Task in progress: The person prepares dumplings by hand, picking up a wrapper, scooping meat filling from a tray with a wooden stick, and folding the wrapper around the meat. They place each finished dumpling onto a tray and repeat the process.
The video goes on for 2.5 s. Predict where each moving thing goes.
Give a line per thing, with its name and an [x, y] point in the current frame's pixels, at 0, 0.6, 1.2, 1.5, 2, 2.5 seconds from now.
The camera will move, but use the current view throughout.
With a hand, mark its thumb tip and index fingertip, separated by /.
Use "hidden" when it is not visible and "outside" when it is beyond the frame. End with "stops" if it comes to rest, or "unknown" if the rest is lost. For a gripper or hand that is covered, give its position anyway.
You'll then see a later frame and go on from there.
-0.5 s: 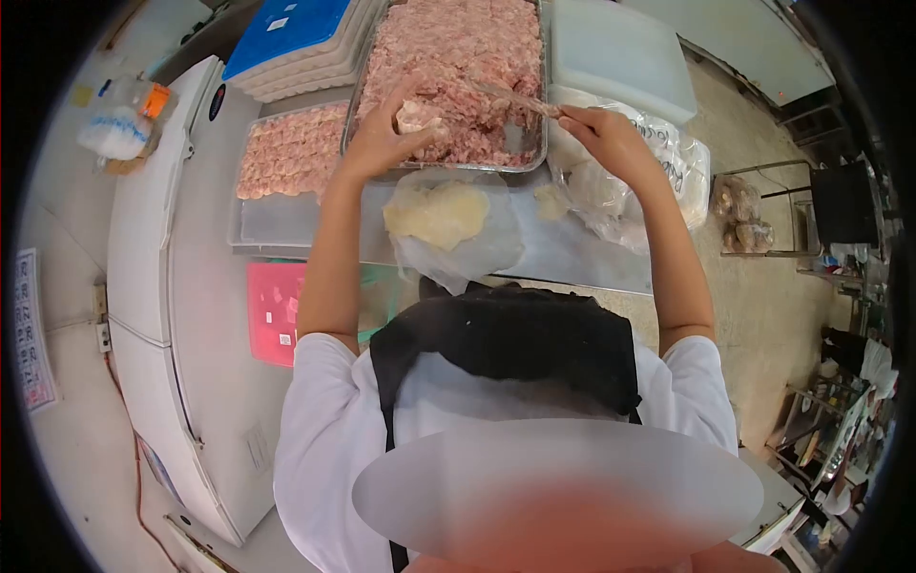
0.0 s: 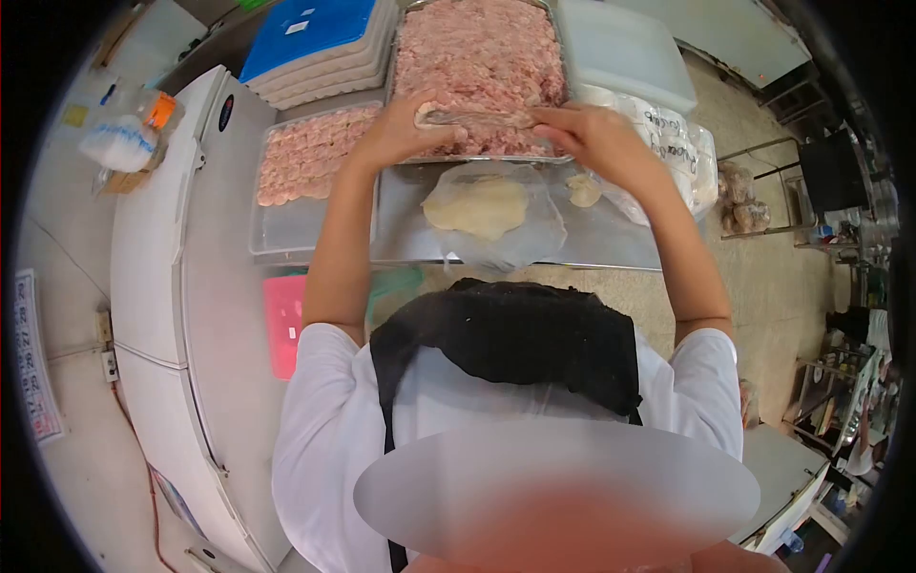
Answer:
wooden filling stick: [484, 119] [459, 143] [542, 137] [545, 129] [538, 137] [526, 138]
meat-filled dumpling: [434, 117] [319, 186] [342, 194] [348, 199] stops
thin pale dumpling wrapper: hidden hidden hidden [487, 203] [502, 194] [489, 184]
left hand: [459, 136]/[444, 103] [328, 203]/[321, 176] [354, 208]/[344, 173] [455, 206]/[457, 184] [482, 194]/[486, 192] [471, 178]/[480, 177]
right hand: [548, 135]/[545, 114] [494, 170]/[501, 157] [566, 153]/[583, 155] [564, 133]/[570, 134] [554, 141]/[561, 141] [539, 138]/[548, 147]

